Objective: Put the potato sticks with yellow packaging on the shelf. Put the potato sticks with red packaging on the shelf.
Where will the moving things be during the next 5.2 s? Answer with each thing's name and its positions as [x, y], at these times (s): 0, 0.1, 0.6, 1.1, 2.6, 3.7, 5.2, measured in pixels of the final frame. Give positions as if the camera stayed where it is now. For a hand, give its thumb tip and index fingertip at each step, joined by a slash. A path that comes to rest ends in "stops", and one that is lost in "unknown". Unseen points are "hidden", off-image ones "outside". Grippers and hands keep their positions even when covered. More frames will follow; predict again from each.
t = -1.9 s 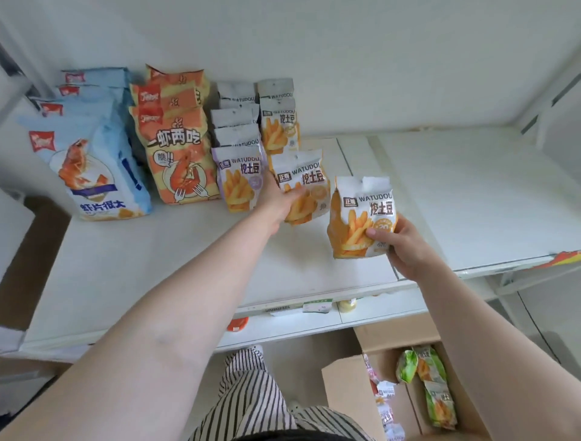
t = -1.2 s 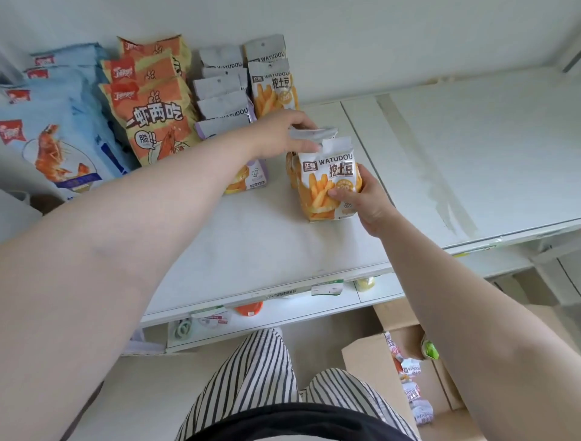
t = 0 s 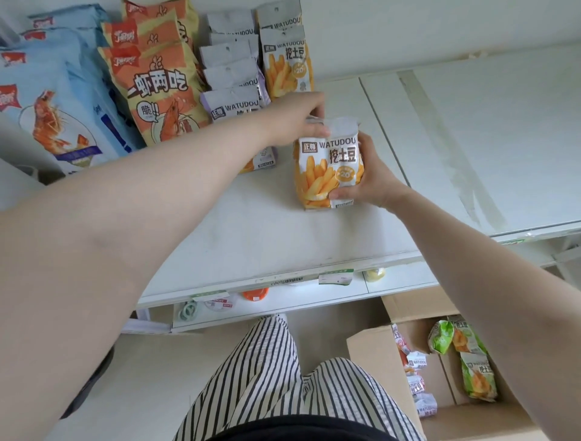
yellow potato stick bag: [329, 166] [326, 164] [311, 116] [298, 111] [292, 110] [296, 114] [296, 114]
yellow potato stick bag: [305, 119] [303, 115] [295, 101] [283, 92] [289, 82] stops
left hand: [327, 131]/[318, 120] [327, 131]/[317, 120] [309, 78]/[301, 71] [295, 77]/[291, 63] [285, 68]/[273, 62] [310, 335]/[317, 279] outside
right hand: [330, 197]/[348, 137] [328, 198]/[346, 137] [319, 145]/[325, 93] [305, 147]/[307, 95] [294, 122]/[306, 102] [359, 337]/[371, 283] outside

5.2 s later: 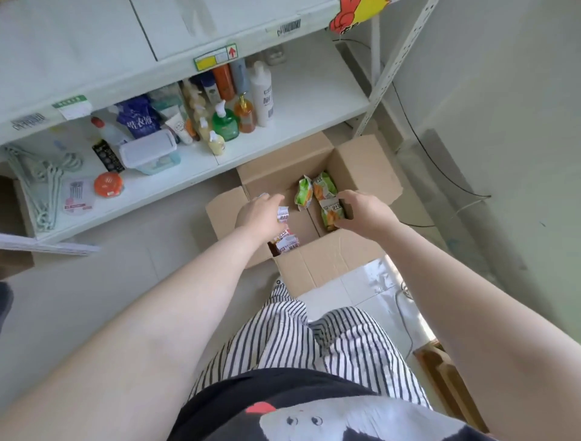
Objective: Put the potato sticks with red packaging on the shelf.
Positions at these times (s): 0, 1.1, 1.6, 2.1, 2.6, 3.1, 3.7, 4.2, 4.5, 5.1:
red potato stick bag: [281, 216] [280, 215] [274, 213] [274, 195] [282, 150] [169, 91] outside outside outside outside
red potato stick bag: [281, 234] [281, 234] [276, 232] [299, 204] [325, 151] [252, 70] [47, 86] outside outside outside
left hand: [286, 222]/[283, 196] [281, 217]/[271, 205] [275, 210]/[267, 203] [274, 192]/[266, 190] [279, 144]/[266, 143] [145, 72]/[145, 78] outside outside outside outside
right hand: [336, 225]/[339, 196] [292, 230]/[294, 220] [279, 235]/[282, 227] [302, 206]/[304, 208] [330, 129]/[323, 145] [253, 61]/[258, 57] [61, 68]/[83, 59] outside outside outside

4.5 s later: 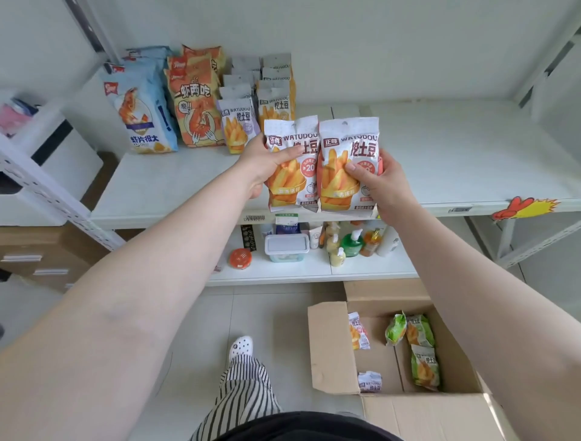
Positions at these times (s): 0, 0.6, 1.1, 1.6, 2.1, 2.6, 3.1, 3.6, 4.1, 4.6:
red potato stick bag: [291, 164] [273, 143] [278, 141] [276, 134] [272, 138] [292, 136] [320, 126] [314, 91] [310, 80] [310, 82]
red potato stick bag: [349, 165] [320, 165] [316, 169] [289, 171] [287, 172] [309, 172] [334, 144] [321, 101] [316, 93] [316, 95]
left hand: [306, 149]/[291, 138] [284, 145]/[274, 134] [282, 125]/[284, 121] [283, 144]/[288, 122] [281, 142]/[277, 133] [302, 142]/[295, 133] [330, 116]/[326, 110] [318, 79]/[314, 74] [311, 69]/[309, 66] [312, 71]/[309, 67]
right hand: [343, 167]/[354, 153] [311, 165]/[323, 157] [306, 170]/[316, 158] [285, 171]/[298, 161] [273, 182]/[308, 156] [292, 179]/[319, 152] [322, 155]/[340, 129] [310, 110]/[323, 94] [305, 101]/[322, 84] [306, 101]/[316, 90]

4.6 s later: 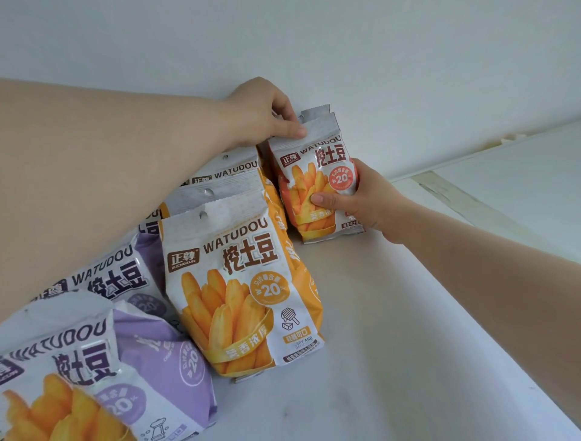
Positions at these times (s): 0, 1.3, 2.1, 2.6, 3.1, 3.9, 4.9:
red potato stick bag: [307, 159] [302, 148] stops
red potato stick bag: [318, 180] [317, 192] stops

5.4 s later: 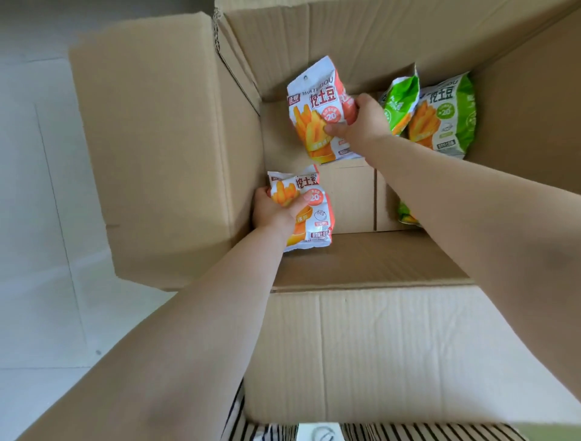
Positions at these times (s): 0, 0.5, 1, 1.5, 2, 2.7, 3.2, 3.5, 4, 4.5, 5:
red potato stick bag: [301, 209] [344, 129] hidden hidden hidden hidden hidden hidden hidden hidden hidden

